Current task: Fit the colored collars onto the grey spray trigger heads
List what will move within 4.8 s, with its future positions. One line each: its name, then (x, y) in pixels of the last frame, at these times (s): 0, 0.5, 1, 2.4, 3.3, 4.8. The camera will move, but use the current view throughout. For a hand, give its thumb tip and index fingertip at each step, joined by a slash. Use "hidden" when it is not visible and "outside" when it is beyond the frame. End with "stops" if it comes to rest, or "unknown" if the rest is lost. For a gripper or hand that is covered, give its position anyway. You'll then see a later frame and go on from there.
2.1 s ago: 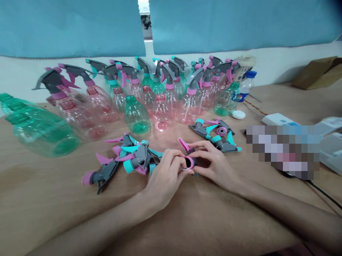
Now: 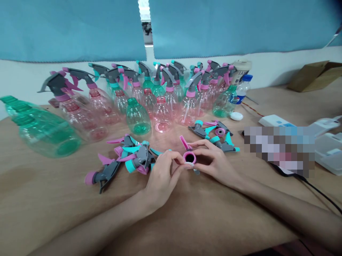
grey spray head with pink collar: (190, 156) (189, 161) (190, 160) (189, 161) (169, 142) (155, 146)
small white gasket: (189, 164) (189, 164) (192, 163) hidden (168, 142) hidden
left hand: (187, 164)/(183, 162) (183, 161)/(184, 164) (189, 169)/(191, 168) (198, 179)/(196, 173) (156, 189)/(162, 189) (160, 183)/(164, 185)
right hand: (190, 165)/(187, 157) (188, 171)/(184, 161) (190, 168)/(185, 159) (190, 170)/(187, 163) (170, 149)/(165, 142) (208, 137)/(220, 139)

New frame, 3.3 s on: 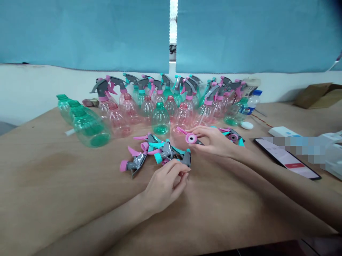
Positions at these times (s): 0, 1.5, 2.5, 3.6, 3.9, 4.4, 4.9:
grey spray head with pink collar: (192, 139) (178, 142) stops
grey spray head with teal collar: (234, 139) (240, 147) (240, 118) (239, 131) (237, 133) (228, 155) (218, 158)
small white gasket: hidden hidden hidden (224, 135) (223, 138) (217, 161) (209, 163)
left hand: (184, 175)/(189, 175) (187, 170)/(191, 172) (216, 170)/(223, 172) (215, 170)/(221, 171) (212, 166)/(218, 163) (211, 168)/(215, 159) (206, 161)/(210, 161)
right hand: (192, 144)/(188, 139) (224, 139)/(234, 142) (222, 127)/(231, 131) (220, 140)/(219, 143) (217, 145)/(214, 138) (211, 168)/(209, 159) (208, 170)/(203, 157)

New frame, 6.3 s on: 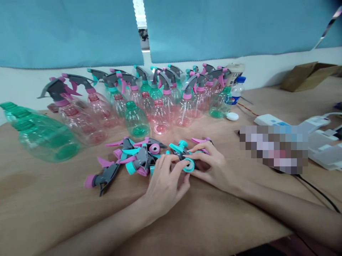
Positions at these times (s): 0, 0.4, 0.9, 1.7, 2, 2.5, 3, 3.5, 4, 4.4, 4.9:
left hand: (184, 172)/(188, 165) (184, 173)/(188, 169) (186, 175)/(185, 177) (190, 172)/(182, 175) (188, 169)/(181, 175) (184, 167)/(182, 175) (183, 170)/(181, 175) (192, 178)/(193, 171) (193, 177)/(192, 171) (193, 178)/(192, 170) (192, 179)/(194, 172)

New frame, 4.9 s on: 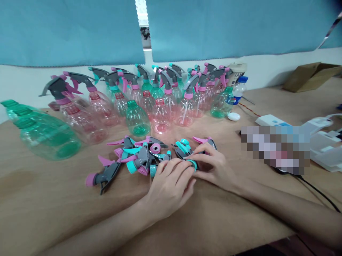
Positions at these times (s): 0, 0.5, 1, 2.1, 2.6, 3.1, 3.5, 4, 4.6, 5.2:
grey spray head with teal collar: (193, 165) (191, 165) (191, 167) (188, 143) (149, 143) (167, 142) (167, 142) (167, 142) (142, 149) (133, 153)
grey spray head with teal collar: (182, 148) (182, 148) (182, 148) (182, 148) (182, 148) (182, 148) (190, 160) (203, 159) stops
pile of grey spray heads: (131, 161) (131, 161) (131, 161) (131, 161) (131, 161) (131, 161) (131, 161) (130, 166) (120, 166) (104, 172)
small white gasket: (191, 164) (191, 165) (191, 167) (188, 143) hidden hidden hidden hidden hidden hidden
left hand: (192, 178)/(195, 172) (190, 174)/(190, 167) (189, 176)/(195, 170) (185, 181)/(186, 181) (192, 188)/(194, 187) (191, 182)/(191, 180) (197, 192)/(196, 192) (152, 185)/(152, 162) (118, 185)/(111, 169) (114, 194)/(115, 189)
right hand: (190, 171)/(186, 161) (191, 171)/(188, 159) (191, 173)/(186, 162) (184, 154)/(186, 142) (148, 149)/(144, 134) (181, 157)/(177, 142) (195, 171)/(186, 157) (175, 164)/(174, 135) (128, 173)/(135, 153) (126, 174)/(128, 154)

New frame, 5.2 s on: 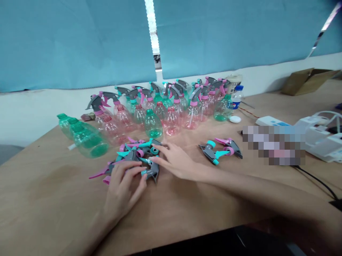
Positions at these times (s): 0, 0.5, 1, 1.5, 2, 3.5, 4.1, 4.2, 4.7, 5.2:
grey spray head with pink collar: (230, 147) (233, 148) (217, 142) (192, 160) (193, 165) (191, 163) (191, 162) (191, 162) (192, 158) (191, 159)
grey spray head with teal collar: (211, 152) (214, 151) (185, 142) stops
left hand: (143, 175)/(144, 170) (222, 165)/(220, 147) (194, 154)/(193, 142) (185, 172)/(187, 168) (185, 168)/(190, 162) (189, 174)/(195, 167) (188, 173)/(193, 166) (189, 173)/(193, 165) (189, 171)/(193, 159) (189, 170)/(193, 162)
right hand: (151, 161)/(150, 148) (233, 160)/(225, 142) (216, 147)/(212, 141) (192, 168)/(189, 161) (192, 171)/(188, 164) (191, 173)/(185, 163) (191, 172)/(184, 161) (191, 171)/(184, 160) (191, 165)/(186, 158) (191, 165)/(187, 158)

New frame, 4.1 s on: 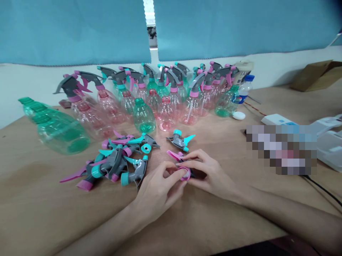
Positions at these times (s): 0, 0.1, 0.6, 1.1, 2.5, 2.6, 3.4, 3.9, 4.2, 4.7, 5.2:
left hand: (182, 181)/(187, 173) (182, 181)/(188, 172) (182, 178)/(188, 164) (183, 178)/(188, 167) (182, 182)/(185, 177) (182, 182)/(185, 178) (180, 181)/(186, 168) (180, 179)/(185, 168) (181, 179)/(186, 168) (177, 175)/(184, 167) (179, 176)/(186, 168)
right hand: (185, 180)/(177, 167) (185, 178)/(178, 165) (186, 172)/(181, 163) (186, 172)/(181, 162) (184, 176)/(178, 165) stops

